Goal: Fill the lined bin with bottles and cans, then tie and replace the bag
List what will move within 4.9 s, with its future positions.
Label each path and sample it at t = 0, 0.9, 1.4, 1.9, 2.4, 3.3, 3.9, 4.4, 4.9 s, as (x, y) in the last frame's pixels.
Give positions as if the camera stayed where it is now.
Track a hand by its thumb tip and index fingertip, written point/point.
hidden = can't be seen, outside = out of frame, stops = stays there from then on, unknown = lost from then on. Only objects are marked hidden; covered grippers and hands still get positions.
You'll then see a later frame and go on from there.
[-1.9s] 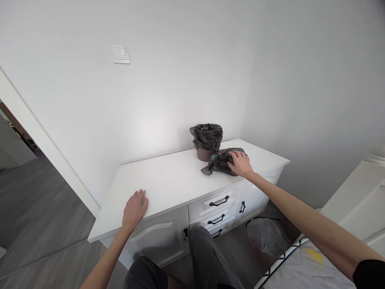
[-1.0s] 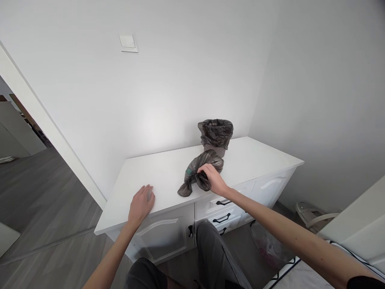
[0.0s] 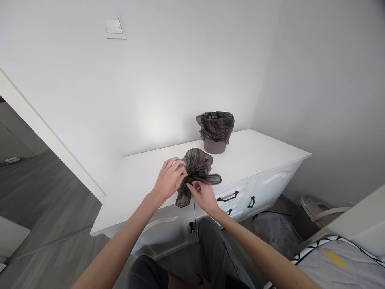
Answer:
translucent black plastic bag: (196, 169) (182, 170) (181, 171) (178, 175) (174, 184) (179, 184) (179, 188) stops
clear plastic bottle with teal cap: hidden hidden hidden hidden hidden (167, 186) (146, 172) (129, 159) (129, 161)
left hand: (185, 174)/(186, 177) (162, 178)/(167, 175) (158, 178)/(158, 177) (153, 184)/(153, 185) (144, 172)/(144, 176) (170, 189)/(168, 180) unknown
right hand: (188, 185)/(192, 189) (186, 193)/(188, 192) (181, 200)/(181, 201) (176, 203)/(177, 204) (192, 212)/(185, 208) (206, 166)/(206, 166) stops

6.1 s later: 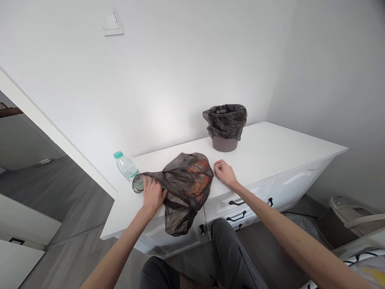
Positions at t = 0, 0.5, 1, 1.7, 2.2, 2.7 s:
clear plastic bottle with teal cap: hidden hidden (98, 175) (114, 175) stops

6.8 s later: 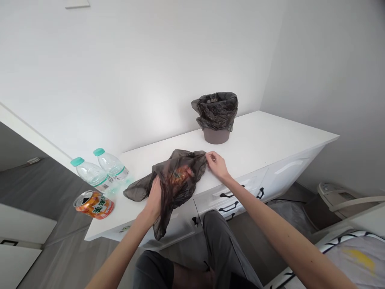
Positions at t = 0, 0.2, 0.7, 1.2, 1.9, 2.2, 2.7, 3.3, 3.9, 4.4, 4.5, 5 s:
translucent black plastic bag: (176, 181) (184, 177) (189, 180) (190, 181) (178, 199) (172, 196) (186, 194) (184, 192) (182, 188) (172, 178) (174, 178) (191, 189)
right hand: (205, 154)/(206, 160) (215, 150)/(214, 154) (215, 153)/(215, 156) (216, 156)/(221, 154) (205, 171)/(209, 163) (199, 175)/(201, 163) (219, 177)/(217, 172) (223, 172)/(227, 164) (224, 188)/(215, 183) (213, 174)/(216, 174) (214, 175)/(215, 168) (219, 199)/(219, 192)

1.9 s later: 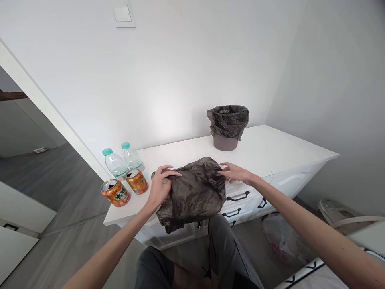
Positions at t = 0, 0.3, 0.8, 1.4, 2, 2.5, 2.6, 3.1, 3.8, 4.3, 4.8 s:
translucent black plastic bag: (192, 193) (190, 187) (200, 189) (197, 188) (197, 183) (188, 173) (188, 174) (205, 184) (188, 185) (187, 179) (190, 175)
left hand: (168, 182)/(180, 176) (155, 180)/(168, 177) (168, 187)/(177, 184) (185, 191)/(186, 178) (168, 207)/(184, 195) (205, 174)/(208, 160) (217, 180)/(218, 167) (189, 171)/(190, 164) (183, 203)/(184, 191) (176, 178)/(177, 174) (188, 180)/(190, 170)
right hand: (218, 170)/(220, 165) (214, 172)/(215, 163) (230, 176)/(228, 173) (233, 173)/(236, 166) (234, 187)/(225, 182) (223, 175)/(226, 175) (224, 175)/(226, 170) (234, 191)/(232, 187) (185, 167)/(185, 169) (198, 181)/(197, 178) (195, 177)/(191, 170)

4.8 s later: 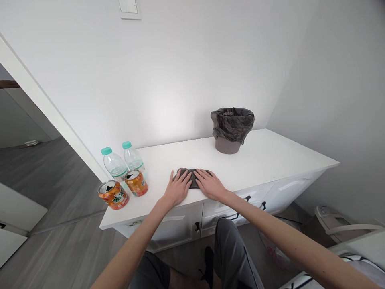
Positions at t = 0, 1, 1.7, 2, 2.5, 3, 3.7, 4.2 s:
left hand: (190, 183)/(192, 173) (185, 185)/(183, 174) (174, 216)/(170, 198) (173, 216)/(169, 198) (172, 212)/(169, 197) stops
right hand: (198, 180)/(193, 172) (200, 184)/(198, 173) (215, 197)/(215, 182) (213, 197)/(214, 182) (213, 197)/(214, 180) (213, 189)/(215, 175) (210, 176)/(212, 164) unknown

